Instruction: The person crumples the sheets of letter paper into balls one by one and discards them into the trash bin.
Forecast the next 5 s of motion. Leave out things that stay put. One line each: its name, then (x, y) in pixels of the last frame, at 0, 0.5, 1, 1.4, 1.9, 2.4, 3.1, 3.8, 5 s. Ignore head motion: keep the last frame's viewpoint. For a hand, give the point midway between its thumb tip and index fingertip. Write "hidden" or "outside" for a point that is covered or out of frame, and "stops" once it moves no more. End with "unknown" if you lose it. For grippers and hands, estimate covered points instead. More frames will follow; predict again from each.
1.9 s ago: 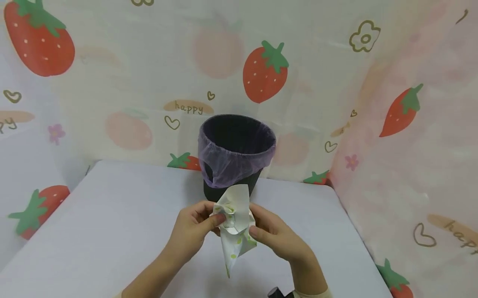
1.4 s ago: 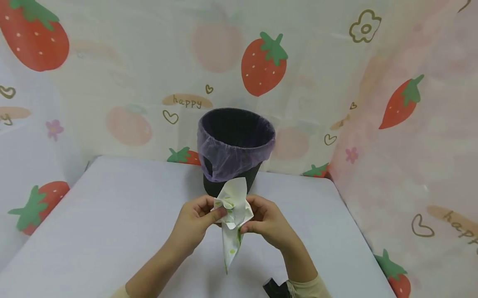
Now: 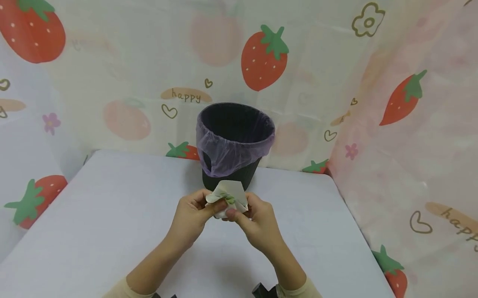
white letter paper with green print: (229, 198) (237, 196) (231, 199) (232, 211) (233, 214) (233, 208) (225, 209) (235, 209) (232, 204)
left hand: (223, 200) (229, 200) (221, 198) (225, 207) (226, 203) (237, 205) (226, 196) (235, 201) (230, 203)
right hand: (227, 201) (231, 200) (224, 202) (232, 201) (226, 205) (228, 198) (227, 205) (222, 213) (227, 205)

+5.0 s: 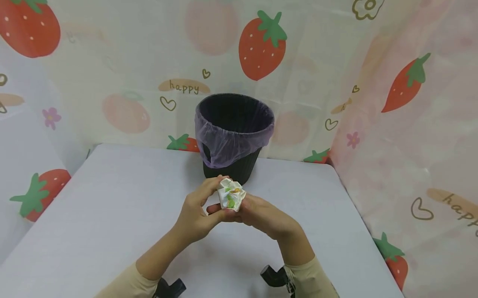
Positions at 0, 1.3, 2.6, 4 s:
white letter paper with green print: (231, 195) (227, 200) (227, 206) (234, 192)
left hand: (229, 193) (232, 196) (232, 203) (213, 170)
right hand: (225, 196) (223, 198) (226, 205) (232, 188)

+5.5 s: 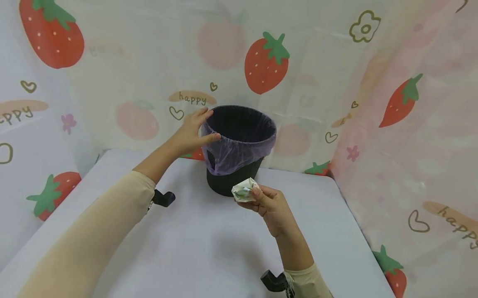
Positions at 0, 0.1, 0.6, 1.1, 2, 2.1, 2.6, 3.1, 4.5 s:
white letter paper with green print: (244, 190) (245, 189) (255, 184) (265, 171) (270, 128) (269, 124) (265, 106) (255, 97) hidden
right hand: (243, 186) (244, 185) (254, 179) (263, 168) (266, 129) (265, 125) (259, 108) (248, 102) (248, 112)

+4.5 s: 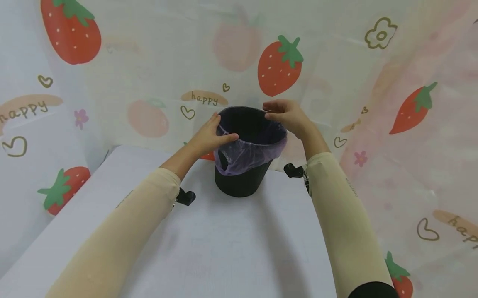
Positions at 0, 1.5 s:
right hand: (260, 114) (276, 153)

